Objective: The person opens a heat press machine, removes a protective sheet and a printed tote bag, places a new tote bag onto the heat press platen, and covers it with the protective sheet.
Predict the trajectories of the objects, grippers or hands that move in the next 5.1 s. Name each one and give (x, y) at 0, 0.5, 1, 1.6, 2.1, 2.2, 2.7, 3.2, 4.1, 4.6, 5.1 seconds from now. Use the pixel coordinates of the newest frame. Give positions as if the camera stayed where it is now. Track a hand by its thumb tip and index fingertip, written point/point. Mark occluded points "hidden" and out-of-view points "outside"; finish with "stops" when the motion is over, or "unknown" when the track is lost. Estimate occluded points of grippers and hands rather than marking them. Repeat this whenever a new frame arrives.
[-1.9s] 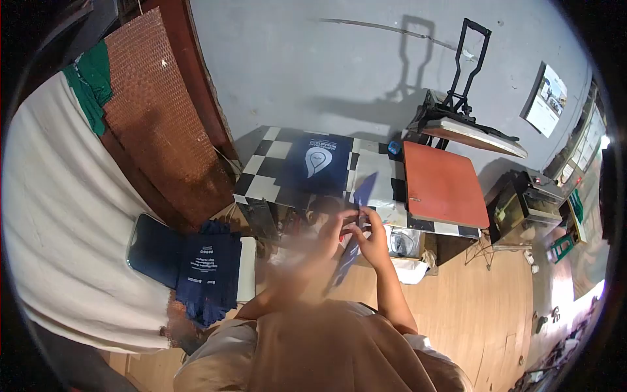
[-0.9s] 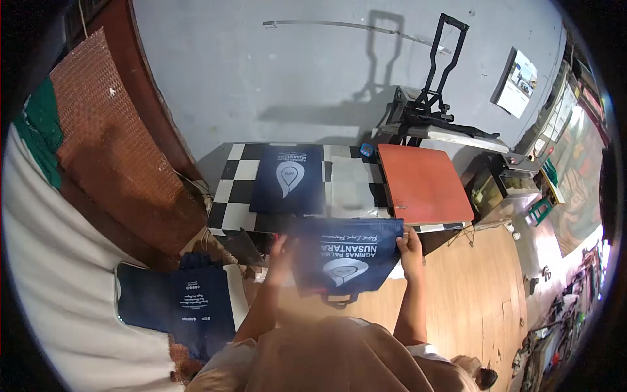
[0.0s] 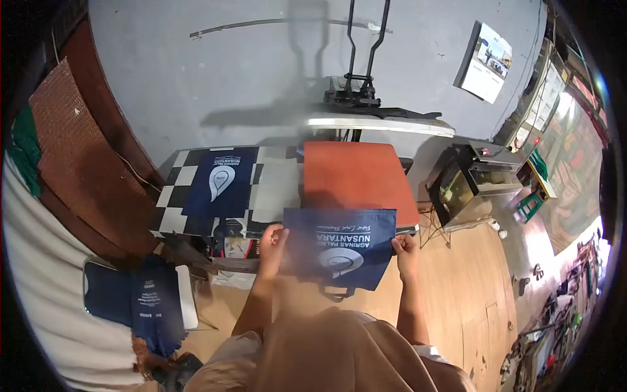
navy printed tote bag: (339, 249) (366, 230) (362, 214) (360, 206) (363, 204) (364, 204) (366, 206) (361, 203) (359, 189) (364, 186) (364, 183)
left hand: (288, 231)/(285, 229) (319, 223)/(314, 220) (322, 198)/(319, 195) (319, 181)/(318, 174) (314, 207)/(313, 203) (314, 218)/(312, 214) (326, 232)/(321, 223) (322, 216)/(318, 216) (320, 199)/(316, 199) (338, 237)/(334, 221) (334, 228)/(334, 224)
right hand: (392, 239)/(393, 241) (413, 222)/(416, 221) (405, 203)/(408, 201) (401, 184)/(403, 177) (413, 204)/(414, 202) (419, 210)/(420, 210) (413, 224)/(416, 219) (407, 213)/(410, 212) (404, 198)/(406, 191) (410, 220)/(413, 218) (408, 216)/(411, 216)

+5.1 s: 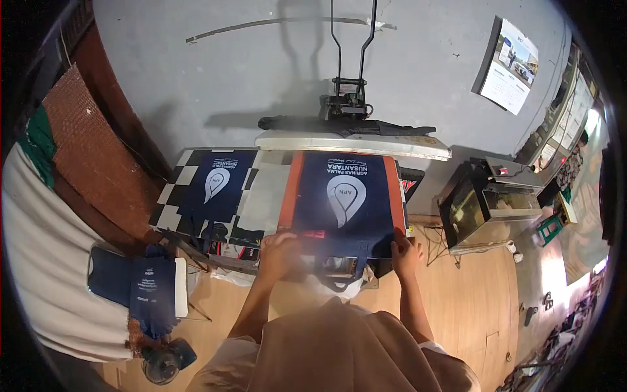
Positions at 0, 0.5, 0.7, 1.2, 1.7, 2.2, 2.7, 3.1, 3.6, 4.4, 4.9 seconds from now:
left hand: (298, 251)/(298, 247) (298, 250)/(298, 245) (292, 252)/(293, 245) (292, 247)/(293, 242) (290, 246)/(291, 243) (307, 245)/(307, 236) (318, 246)/(318, 230) (295, 252)/(295, 245) (290, 248)/(290, 245) (330, 237)/(327, 223) (302, 214)/(299, 205)
right hand: (392, 245)/(396, 244) (394, 242)/(400, 233) (389, 254)/(392, 241) (394, 249)/(392, 245) (395, 253)/(393, 248) (389, 248)/(387, 240) (361, 253)/(360, 237) (388, 255)/(388, 247) (391, 255)/(391, 252) (351, 245)/(353, 229) (373, 223)/(378, 211)

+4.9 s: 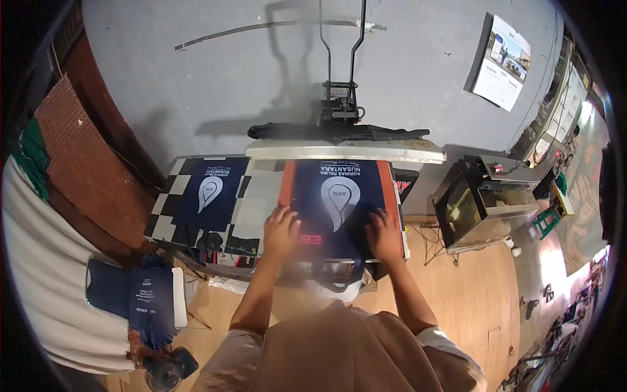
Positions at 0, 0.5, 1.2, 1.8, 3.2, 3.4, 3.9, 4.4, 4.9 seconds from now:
left hand: (296, 222)/(293, 213) (306, 219)/(306, 208) (304, 221)/(302, 209) (323, 246)/(321, 230) (293, 260)/(292, 257) (294, 260)/(293, 258) (266, 243)/(267, 238) (219, 216)/(228, 215) (237, 224)/(241, 229)
right hand: (368, 228)/(373, 216) (343, 208)/(347, 192) (368, 242)/(376, 224) (362, 250)/(364, 233) (389, 261)/(389, 257) (387, 260)/(389, 256) (361, 249)/(363, 243) (253, 223)/(253, 212) (262, 235)/(265, 225)

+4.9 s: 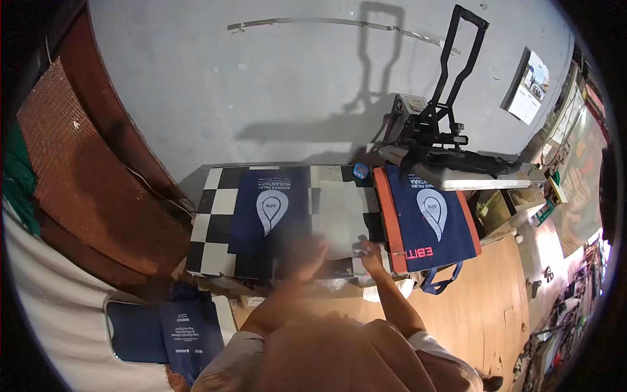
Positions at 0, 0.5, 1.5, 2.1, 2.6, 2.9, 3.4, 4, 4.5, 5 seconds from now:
white protective sheet: (339, 220) (342, 222) (399, 223) (431, 223) (430, 221) stops
left hand: (322, 245)/(323, 249) (327, 254)/(326, 249) (372, 265)/(375, 246) (417, 262)/(414, 248) (418, 257)/(413, 244) (448, 258)/(448, 241) (427, 253)/(423, 235) (430, 252)/(425, 233) (429, 252)/(424, 231) (435, 243)/(430, 226)
right hand: (358, 254)/(359, 242) (364, 253)/(367, 245) (425, 256)/(422, 238) (451, 255)/(450, 239) (449, 253)/(451, 237) (449, 254)/(452, 237) (452, 253)/(452, 238) (435, 251)/(434, 233) (444, 243)/(448, 224) (443, 243)/(447, 224)

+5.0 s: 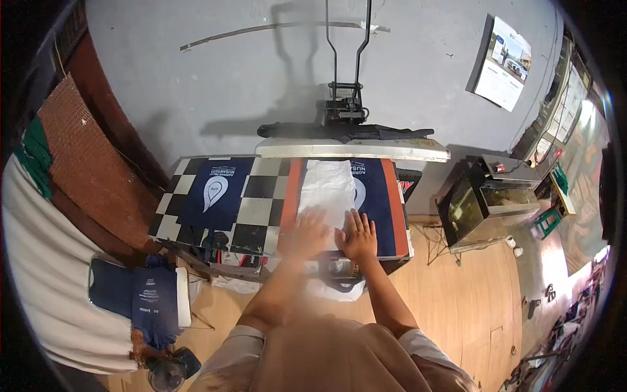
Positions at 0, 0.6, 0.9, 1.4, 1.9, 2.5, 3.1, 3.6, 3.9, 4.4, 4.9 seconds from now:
left hand: (329, 230)/(326, 211) (309, 228)/(307, 211) (309, 228)/(306, 210) unknown
right hand: (341, 232)/(352, 212) (313, 223)/(317, 204) (321, 221)/(328, 200) (340, 216)/(349, 198) (335, 230)/(341, 208) (344, 230)/(352, 209) (344, 231)/(353, 210) (311, 208)/(315, 189) (314, 205)/(317, 187) (348, 196)/(361, 179) (336, 235)/(341, 213)

